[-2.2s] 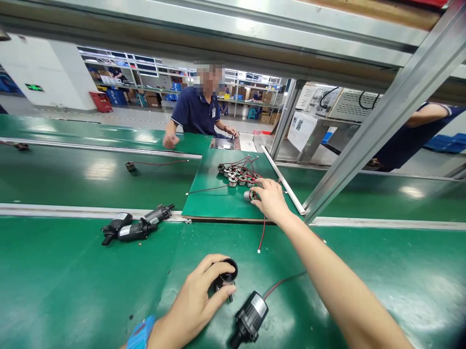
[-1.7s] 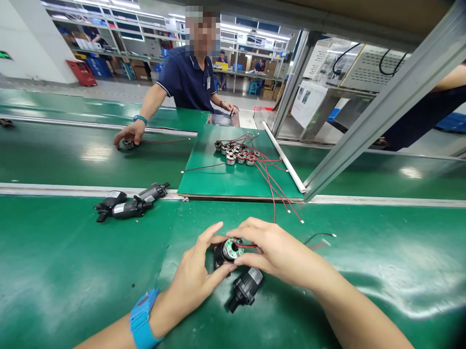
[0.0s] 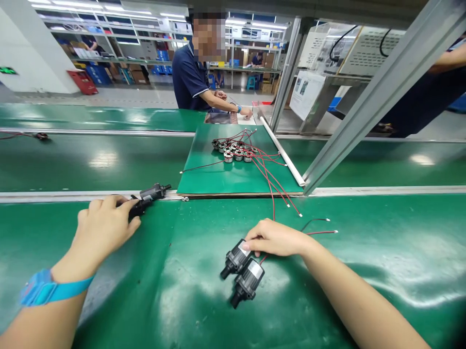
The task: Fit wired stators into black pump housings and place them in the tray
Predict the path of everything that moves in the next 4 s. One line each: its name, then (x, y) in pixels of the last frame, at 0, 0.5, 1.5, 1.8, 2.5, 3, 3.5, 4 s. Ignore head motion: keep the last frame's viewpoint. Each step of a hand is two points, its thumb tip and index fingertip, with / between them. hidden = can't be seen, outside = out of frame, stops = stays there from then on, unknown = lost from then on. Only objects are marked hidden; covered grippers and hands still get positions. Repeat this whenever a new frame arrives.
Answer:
black pump housing: (236, 258) (238, 281) (238, 281) (238, 281) (238, 281) (238, 281) (238, 281) hidden
black pump housing: (135, 208) (132, 206) (210, 235) (197, 237) (221, 253) (226, 250) (222, 247) (232, 244)
wired stator: (228, 157) (228, 157) (222, 157) (222, 137) (225, 245) (229, 243) hidden hidden
left hand: (137, 207)/(133, 201) (132, 209)/(129, 195) (203, 238)/(210, 224) (196, 236)/(190, 212) (233, 265)/(223, 222) (227, 261)/(222, 236) (227, 264)/(236, 256) (191, 215)/(194, 196)
right hand: (244, 246)/(251, 256) (246, 186)/(244, 188) (218, 165)/(217, 159) (224, 145)/(224, 128) (214, 265)/(217, 237) (211, 274)/(228, 237) (221, 265)/(221, 249) (233, 230)/(231, 226)

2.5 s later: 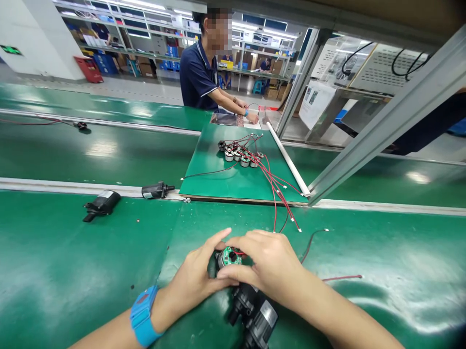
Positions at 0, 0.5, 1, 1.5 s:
left hand: (236, 277)/(229, 230) (230, 272)/(227, 245) (230, 276)/(239, 267) (195, 220)/(200, 200)
right hand: (220, 279)/(223, 247) (216, 287)/(233, 246) (225, 277)/(225, 259) (238, 238)/(234, 233)

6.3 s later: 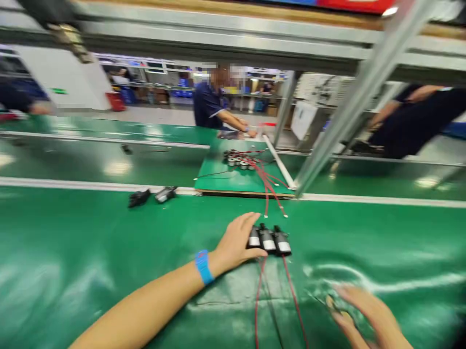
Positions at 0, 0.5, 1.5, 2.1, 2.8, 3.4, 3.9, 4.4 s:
left hand: (272, 257)/(263, 216) (261, 254)/(262, 219) (256, 241)/(252, 216) outside unknown
right hand: (316, 292)/(316, 271) (282, 253)/(282, 222) (252, 248)/(268, 227) unknown

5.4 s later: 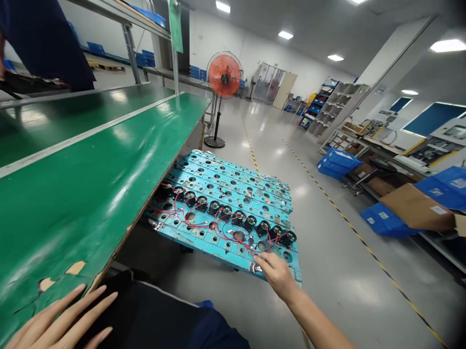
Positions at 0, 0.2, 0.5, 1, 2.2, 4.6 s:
right hand: (261, 265)/(256, 261) (278, 253)/(271, 251) (281, 235)/(269, 235) (283, 249)/(280, 252) (257, 247)/(256, 236) unknown

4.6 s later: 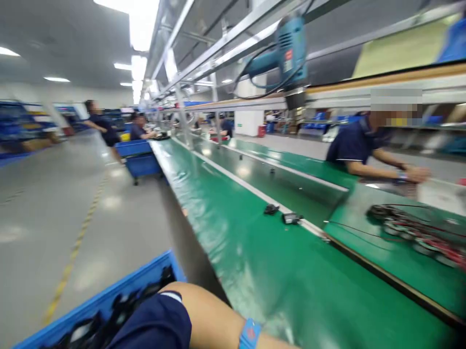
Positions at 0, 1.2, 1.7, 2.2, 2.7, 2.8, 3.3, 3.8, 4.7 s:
bunch of black pump housings: hidden hidden hidden hidden outside outside outside outside (75, 316)

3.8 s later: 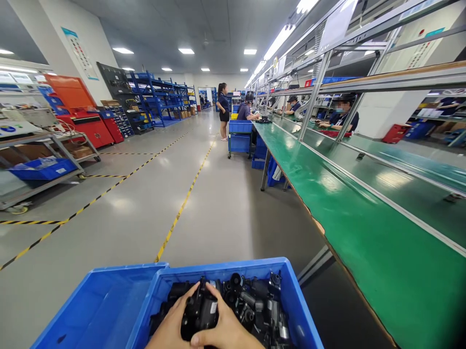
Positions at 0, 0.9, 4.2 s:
bunch of black pump housings: (200, 312) (270, 325) hidden
left hand: outside/(197, 286) outside/(241, 266) outside/(215, 327)
right hand: outside/(204, 289) outside/(277, 307) outside/(229, 333)

